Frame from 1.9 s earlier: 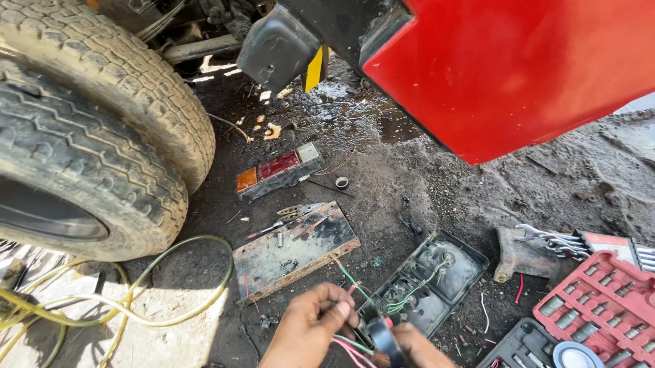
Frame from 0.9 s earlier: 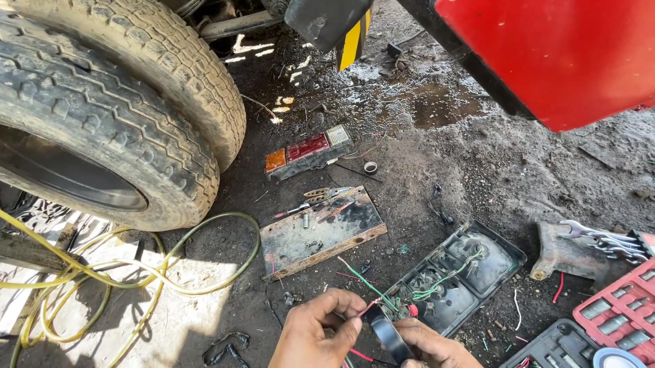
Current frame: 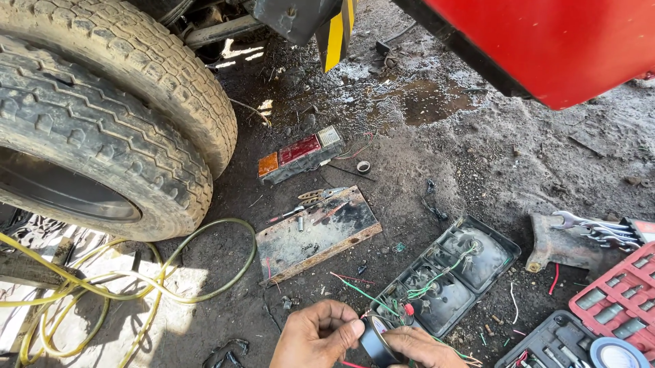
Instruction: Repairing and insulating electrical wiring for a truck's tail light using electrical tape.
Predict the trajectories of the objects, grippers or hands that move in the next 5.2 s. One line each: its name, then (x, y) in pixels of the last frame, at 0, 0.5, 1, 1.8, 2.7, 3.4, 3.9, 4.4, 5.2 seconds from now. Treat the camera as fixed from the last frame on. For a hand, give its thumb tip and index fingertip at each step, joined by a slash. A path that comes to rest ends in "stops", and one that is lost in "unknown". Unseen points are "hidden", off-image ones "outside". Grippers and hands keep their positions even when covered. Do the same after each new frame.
black electrical tape roll: (379, 340) (388, 353) (382, 328) outside (398, 303) (394, 352) (399, 330) (404, 308) (403, 366)
bundle of green and red wires with connector: (362, 329) (380, 330) (399, 331) (360, 353) (426, 350) (362, 353) (401, 348) (434, 345) (371, 361)
left hand: (357, 323)/(353, 322) (366, 334)/(361, 327) (399, 356)/(388, 356) (372, 354)/(367, 348) outside/(394, 349) (363, 353)/(373, 345) unknown
right hand: outside/(381, 340) (409, 343)/(409, 321) (398, 329)/(388, 288) outside (430, 318)/(427, 268) (425, 362)/(418, 355) unknown

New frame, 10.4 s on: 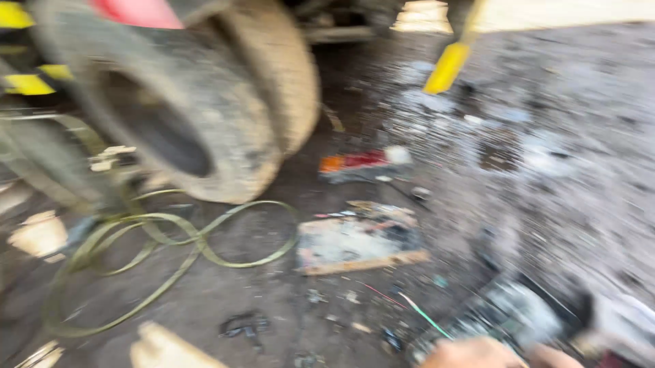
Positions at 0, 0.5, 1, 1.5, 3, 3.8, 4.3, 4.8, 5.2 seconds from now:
black electrical tape roll: hidden outside outside outside outside (520, 366) outside outside outside
left hand: (487, 358)/(498, 354) (484, 345)/(498, 340) (484, 348)/(488, 353) outside (476, 362)/outside outside outside/(502, 366) (494, 367)/(496, 359) outside/(487, 353)
right hand: (515, 358)/(500, 327) outside/(510, 330) outside/(495, 345) outside outside/(505, 359) outside outside outside outside

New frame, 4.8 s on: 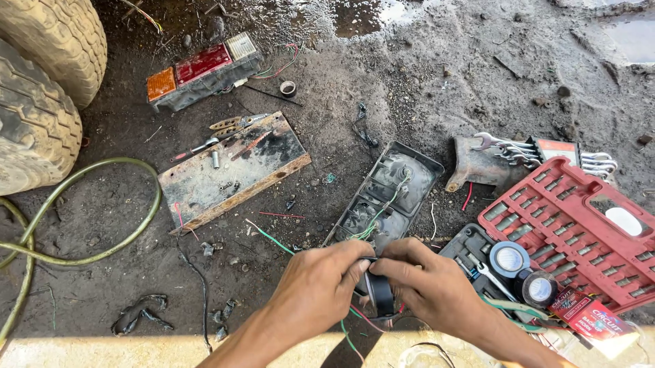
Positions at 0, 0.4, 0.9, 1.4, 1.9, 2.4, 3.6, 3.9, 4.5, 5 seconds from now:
black electrical tape roll: (380, 293) (375, 286) (410, 272) (409, 277) (392, 253) (371, 273) (394, 269) (416, 246) (355, 272) hidden
bundle of green and red wires with connector: (358, 302) (364, 310) (371, 306) (369, 306) (390, 305) (356, 283) (367, 304) (383, 288) (333, 293) (312, 244)
left hand: (366, 265)/(367, 255) (363, 304)/(365, 246) (362, 283)/(367, 269) (369, 289)/(366, 283) (360, 303)/(375, 275) (365, 261)/(367, 250) (368, 297)/(362, 234) (365, 278)/(376, 250) (312, 257)/(318, 252) (311, 251)/(307, 248)
right hand: (395, 286)/(376, 268) (390, 281)/(370, 261) (399, 271)/(392, 267) (401, 264)/(387, 261) (390, 254)/(379, 264) (388, 276)/(381, 245) (387, 271)/(379, 243) (408, 249)/(390, 237) (347, 286)/(360, 252) (331, 268)/(345, 259)

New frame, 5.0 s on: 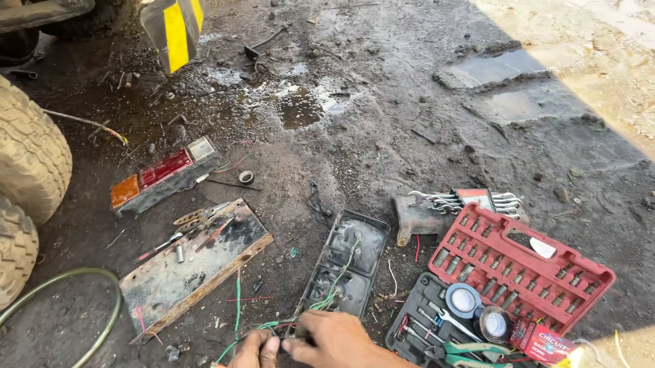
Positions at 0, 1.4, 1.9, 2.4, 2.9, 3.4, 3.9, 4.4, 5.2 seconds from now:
bundle of green and red wires with connector: (271, 329) (263, 353) (281, 362) (291, 360) outside outside outside (336, 360) outside
left hand: (274, 337)/(269, 335) (289, 366)/outside outside (287, 361)/outside outside (302, 365)/(301, 358) (287, 353)/(296, 352) (315, 356)/(331, 335) (285, 342)/(290, 335)
right hand: (290, 348)/(304, 336) (374, 320)/(368, 298) (325, 367)/(302, 361) (304, 358)/(294, 345) outside outside outside/(347, 339) (361, 362)/(348, 334) outside/(351, 361)

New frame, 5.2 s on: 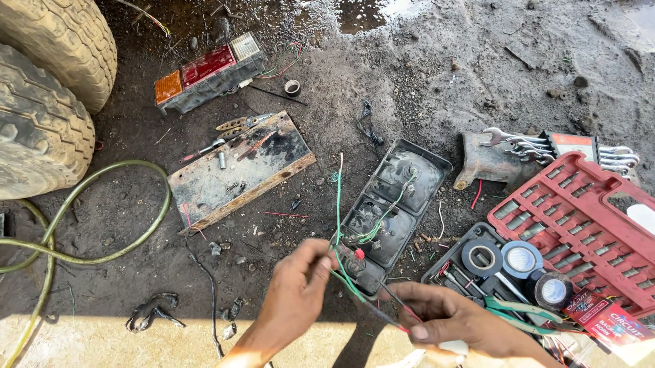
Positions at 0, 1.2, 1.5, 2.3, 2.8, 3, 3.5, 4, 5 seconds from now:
bundle of green and red wires with connector: (368, 298) (392, 297) (396, 297) (395, 291) (391, 282) stops
left hand: (326, 260)/(332, 255) (290, 245)/(275, 232) (288, 269)/(293, 264) (365, 293)/(371, 294) (382, 285)/(387, 272) (383, 287)/(386, 273) (388, 291)/(386, 279) (389, 278)/(387, 277) (373, 292)/(382, 265)
right hand: (412, 333)/(389, 292) (429, 317)/(428, 272) (448, 301)/(449, 263) (414, 292)/(407, 271) (403, 288)/(404, 260) (402, 287)/(401, 257) (401, 295)/(399, 277) (400, 292)/(403, 275) (398, 285)/(403, 275)

